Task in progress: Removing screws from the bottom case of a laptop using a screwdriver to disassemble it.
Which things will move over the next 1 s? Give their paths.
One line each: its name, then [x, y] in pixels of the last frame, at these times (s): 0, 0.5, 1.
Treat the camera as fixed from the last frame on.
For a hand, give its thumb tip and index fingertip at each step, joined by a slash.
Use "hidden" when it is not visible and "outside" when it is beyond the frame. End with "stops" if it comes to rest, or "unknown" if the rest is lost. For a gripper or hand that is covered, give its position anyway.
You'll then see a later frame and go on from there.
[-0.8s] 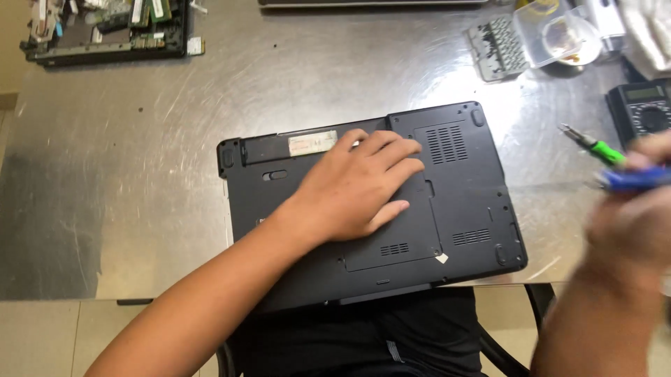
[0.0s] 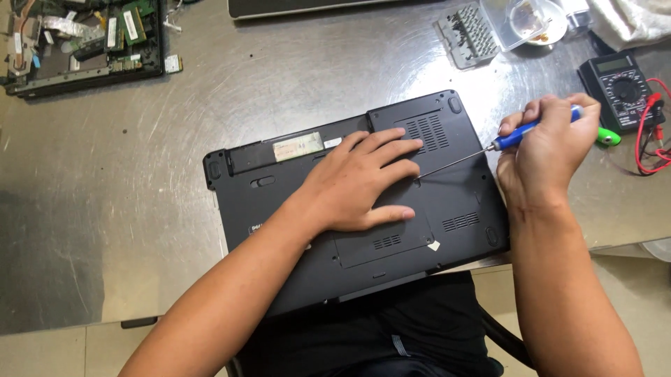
blue-handled screwdriver: [505, 141] [518, 140] [583, 150]
left hand: [412, 215]/[416, 173] [432, 234]/[420, 168] [406, 278]/[425, 180]
right hand: [541, 104]/[563, 102] [552, 107]/[561, 112] [623, 148]/[638, 161]

